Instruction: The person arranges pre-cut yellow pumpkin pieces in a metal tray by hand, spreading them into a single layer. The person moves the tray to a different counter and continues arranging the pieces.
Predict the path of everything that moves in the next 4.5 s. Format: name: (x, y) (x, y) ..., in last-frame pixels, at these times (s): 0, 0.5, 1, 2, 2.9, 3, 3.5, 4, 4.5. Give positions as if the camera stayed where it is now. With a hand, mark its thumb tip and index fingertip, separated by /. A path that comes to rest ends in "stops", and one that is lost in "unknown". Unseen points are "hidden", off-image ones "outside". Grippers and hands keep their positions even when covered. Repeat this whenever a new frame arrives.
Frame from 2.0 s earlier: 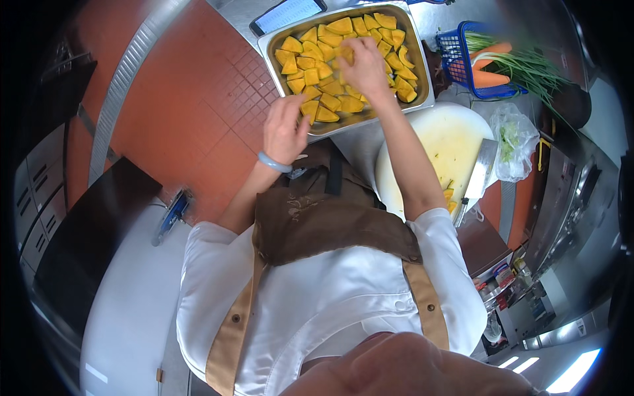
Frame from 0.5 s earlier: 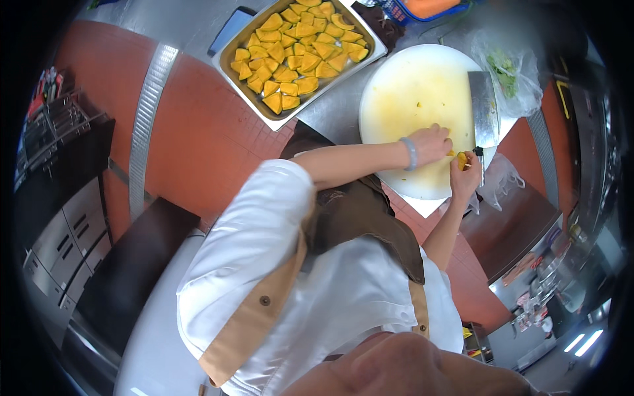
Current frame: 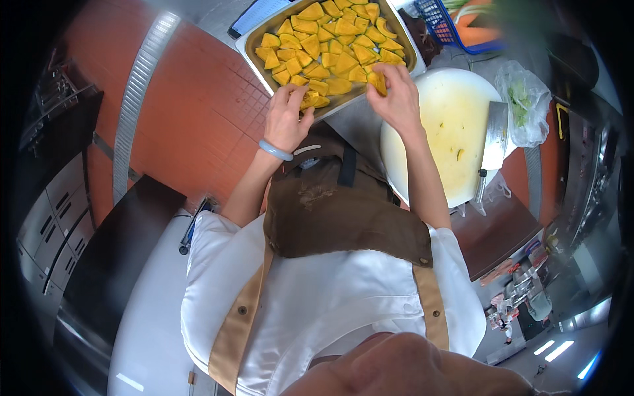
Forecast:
metal tray of pumpkin pieces: (330, 49) (330, 49) (330, 49) (330, 49) (325, 57) (317, 61) (198, 78) (109, 65) (88, 34)
yellow pumpkin piece: (377, 82) (368, 28) (346, 4) (369, 6) hidden hidden hidden hidden hidden
yellow pumpkin piece: (308, 100) (278, 62) (249, 27) hidden hidden hidden hidden hidden hidden
left hand: (310, 106)/(307, 86) (306, 82)/(308, 62) (261, 44)/(256, 27) (296, 30)/(293, 15) (273, 88)/(271, 89) (264, 97)/(264, 97) (146, 129)/(148, 129) (75, 108)/(79, 111) (60, 66)/(62, 70)
right hand: (371, 85)/(376, 68) (371, 37)/(376, 22) (352, 15)/(360, 2) (368, 23)/(377, 10) (396, 42)/(410, 51) (391, 46)/(406, 55) (226, 39)/(247, 40) (102, 31)/(112, 23) unknown

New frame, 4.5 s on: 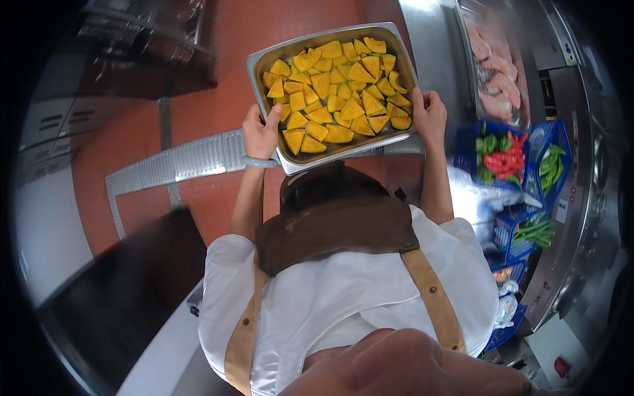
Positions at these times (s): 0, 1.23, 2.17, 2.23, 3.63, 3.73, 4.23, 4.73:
metal tray of pumpkin pieces: (335, 96) outside outside stops
left hand: (278, 107)/(271, 118) outside outside outside outside outside stops
right hand: (414, 88)/(420, 102) outside outside outside outside outside outside outside

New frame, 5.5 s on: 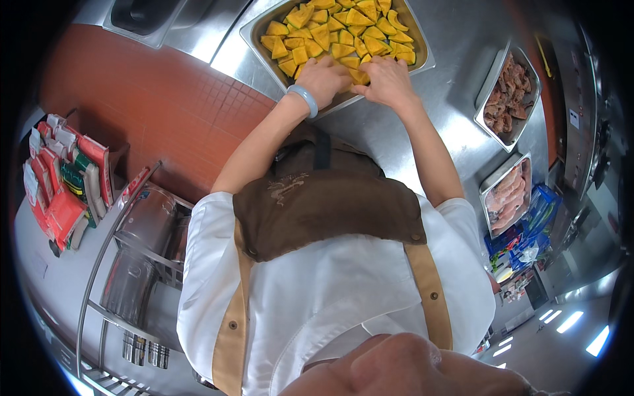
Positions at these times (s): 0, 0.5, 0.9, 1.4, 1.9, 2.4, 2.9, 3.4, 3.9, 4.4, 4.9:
left hand: (334, 86)/(347, 81) (321, 80)/(335, 73) (256, 67)/(261, 55) (268, 50)/(266, 36) (253, 39)/(250, 25) (269, 21)/(264, 2) (275, 7)/outside (284, 4)/outside outside (282, 8)/outside (284, 41)/(282, 24)
right hand: (364, 83)/(367, 73) (377, 54)/(386, 41) (385, 40)/(389, 32) (321, 29)/(328, 21) (309, 14)/(296, 2) (298, 5)/outside (291, 2)/outside (306, 1)/outside (310, 1)/outside (418, 36)/(420, 28) (372, 16)/(385, 10)

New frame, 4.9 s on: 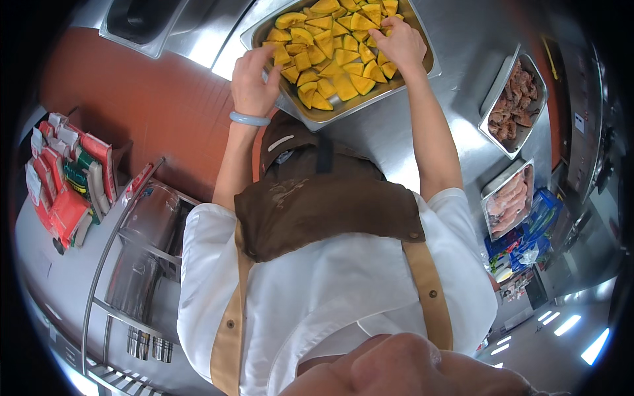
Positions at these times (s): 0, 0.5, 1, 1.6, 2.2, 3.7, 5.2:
left hand: (280, 67)/(277, 50) (303, 97)/(309, 91) (304, 105)/(311, 100) (299, 112)/(306, 99) (301, 113)/(307, 101) (274, 70)/(270, 50) (337, 72)/(349, 61)
right hand: (371, 32)/(385, 24) (338, 95)/(344, 83) (329, 111)/(338, 101) (328, 98)/(323, 95) (330, 99)/(321, 93) (394, 55)/(398, 50) (403, 68)/(402, 60)

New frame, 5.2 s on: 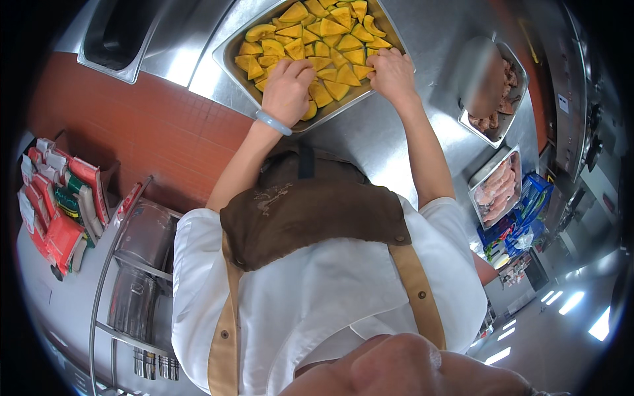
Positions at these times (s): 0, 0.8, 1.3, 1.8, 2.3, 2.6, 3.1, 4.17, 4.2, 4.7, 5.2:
left hand: (302, 86)/(313, 73) (257, 108)/(265, 93) (243, 111)/(248, 97) (251, 107)/(256, 94) (241, 111)/(245, 96) (220, 107)/(216, 90) (244, 100)/(238, 82) (300, 89)/(292, 68) (301, 89)/(292, 68) (300, 105)/(304, 82) (287, 110)/(288, 91)
right hand: (372, 72)/(371, 64) (344, 30)/(344, 14) (353, 29)/(359, 14) (363, 71)/(368, 70) (347, 69)/(353, 60) (310, 42)/(314, 19) (300, 41)/(313, 20) (328, 64)/(331, 56) (329, 64)/(331, 56) (310, 74)/(314, 56) (307, 77)/(310, 63)

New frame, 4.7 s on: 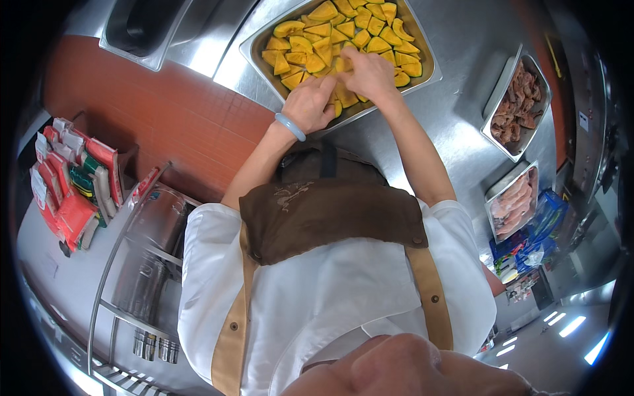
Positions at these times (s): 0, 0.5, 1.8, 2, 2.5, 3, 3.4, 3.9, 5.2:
left hand: (329, 104)/(334, 81) (316, 107)/(318, 89) (315, 111)/(317, 95) (324, 109)/(326, 94) (336, 108)/(340, 92) (334, 107)/(336, 93) (337, 106)/(341, 88) (380, 72)/(377, 55) (320, 101)/(326, 84)
right hand: (340, 74)/(345, 57) (338, 77)/(342, 63) (353, 68)/(357, 59) (361, 71)/(364, 62) (355, 70)/(366, 62) (353, 68)/(363, 63) (370, 64)/(373, 56) (396, 64)/(395, 55) (373, 29)/(360, 17)

